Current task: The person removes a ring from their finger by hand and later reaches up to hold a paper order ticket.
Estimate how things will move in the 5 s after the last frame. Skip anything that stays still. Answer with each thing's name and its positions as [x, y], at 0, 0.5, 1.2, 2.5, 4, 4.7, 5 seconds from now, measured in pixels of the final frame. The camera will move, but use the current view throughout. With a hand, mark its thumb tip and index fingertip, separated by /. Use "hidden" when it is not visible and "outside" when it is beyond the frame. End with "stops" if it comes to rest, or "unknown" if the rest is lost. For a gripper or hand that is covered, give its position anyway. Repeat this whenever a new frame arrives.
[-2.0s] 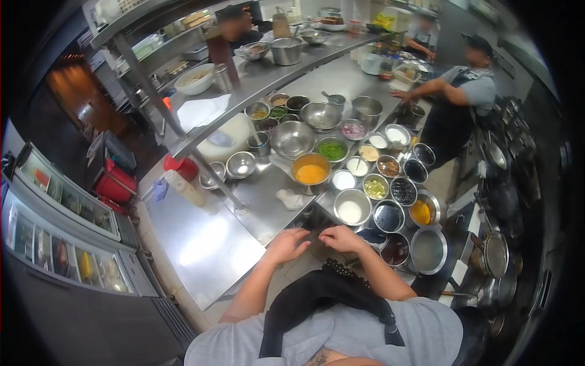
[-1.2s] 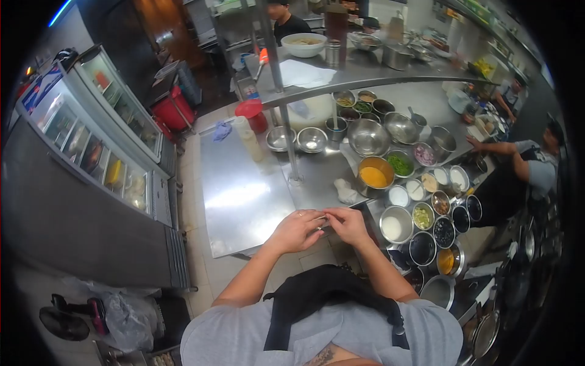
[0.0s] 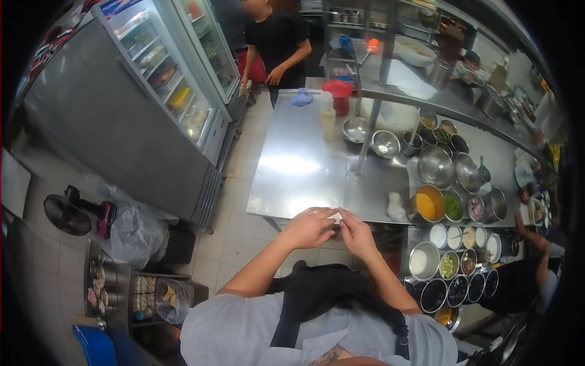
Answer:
left hand: [332, 235]/[333, 223] [334, 234]/[333, 226] [329, 223]/[327, 219] [216, 294]/[206, 282] [218, 336]/[206, 330] [265, 292]/[264, 285] [322, 264]/[324, 257]
right hand: [343, 226]/[341, 212] [344, 226]/[345, 228] [344, 224]/[348, 226] [207, 274]/[202, 269] [198, 319]/[197, 317] [272, 264]/[276, 265] [340, 262]/[338, 258]

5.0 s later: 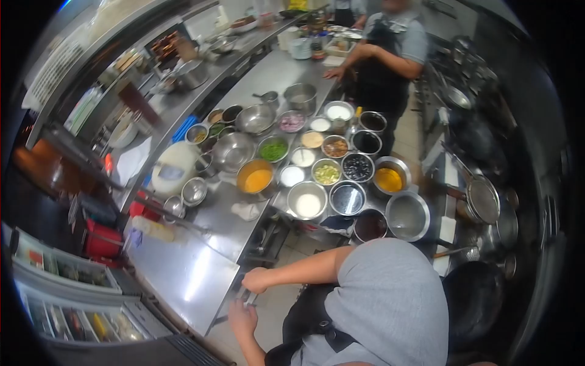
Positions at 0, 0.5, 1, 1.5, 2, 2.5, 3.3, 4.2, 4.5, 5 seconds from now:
left hand: [249, 308]/[244, 303] [248, 269]/[242, 265] [236, 273]/[233, 266] [228, 273]/[224, 264] [203, 281]/[200, 272] [204, 290]/[200, 281] [230, 289]/[227, 285] [248, 260]/[246, 243] [249, 264]/[246, 249] [237, 253]/[238, 238]
right hand: [258, 290]/[255, 289] [258, 258]/[258, 256] [239, 249]/[237, 245] [256, 272]/[259, 270] [213, 259]/[213, 256] [203, 274]/[198, 271] [236, 277]/[239, 275] [248, 236]/[250, 246] [259, 243]/[259, 251] [255, 245]/[256, 251]

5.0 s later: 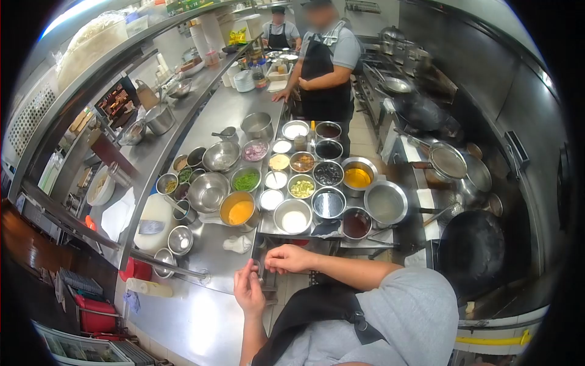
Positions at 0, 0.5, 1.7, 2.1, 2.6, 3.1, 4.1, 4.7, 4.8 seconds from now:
left hand: [254, 276]/[250, 262] [258, 274]/[253, 258] outside [277, 333]/[289, 331] [289, 306]/[275, 295] [303, 299]/[303, 291] unknown
right hand: [268, 263]/[270, 270] [257, 253]/[256, 262] outside [264, 345]/[263, 343] [265, 291]/[273, 297] [258, 284]/[241, 273] [256, 278]/[243, 273] stops

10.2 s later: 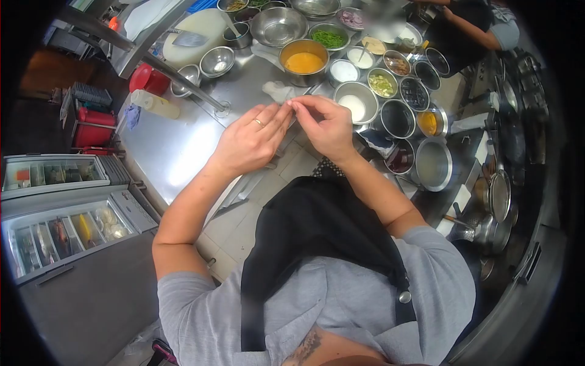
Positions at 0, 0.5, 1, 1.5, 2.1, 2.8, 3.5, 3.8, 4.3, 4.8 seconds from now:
left hand: [275, 137]/[287, 112] [286, 136]/[294, 111] [286, 137]/[292, 110] [297, 150]/[304, 128] [305, 183]/[307, 172] [306, 193]/[313, 187] [307, 186]/[313, 183] [307, 189]/[313, 188] [304, 186]/[308, 184] [315, 188]/[318, 184]
right hand: [299, 108]/[296, 101] [312, 106]/[311, 99] [315, 102]/[313, 97] [319, 99]/[317, 103] [340, 190]/[340, 190] [331, 181]/[334, 184] [339, 188]/[339, 186] [334, 180]/[337, 182] [323, 172]/[326, 176] [341, 187]/[342, 186]

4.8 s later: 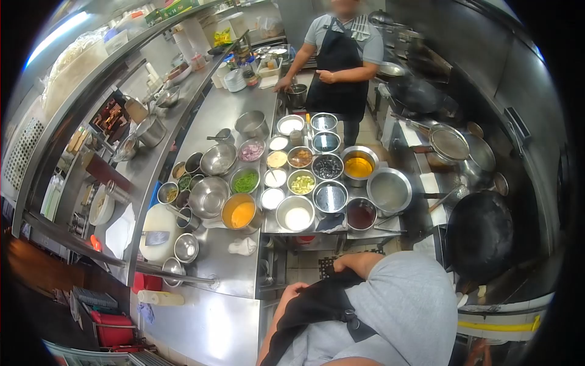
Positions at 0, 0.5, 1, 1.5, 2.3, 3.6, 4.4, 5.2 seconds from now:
left hand: [310, 293]/[311, 289] [306, 291]/[307, 288] [303, 298]/[304, 296] [294, 300]/[292, 298] [296, 300]/[293, 295] [296, 297]/[300, 292] [296, 303]/[297, 300] [301, 304]/[299, 306]
right hand: [337, 274]/[338, 273] [326, 279]/[326, 277] [305, 292]/[309, 286] [304, 287]/[303, 286] [300, 287]/[298, 285] [290, 293]/[294, 293] [274, 293]/[248, 286] [267, 289]/[246, 283]

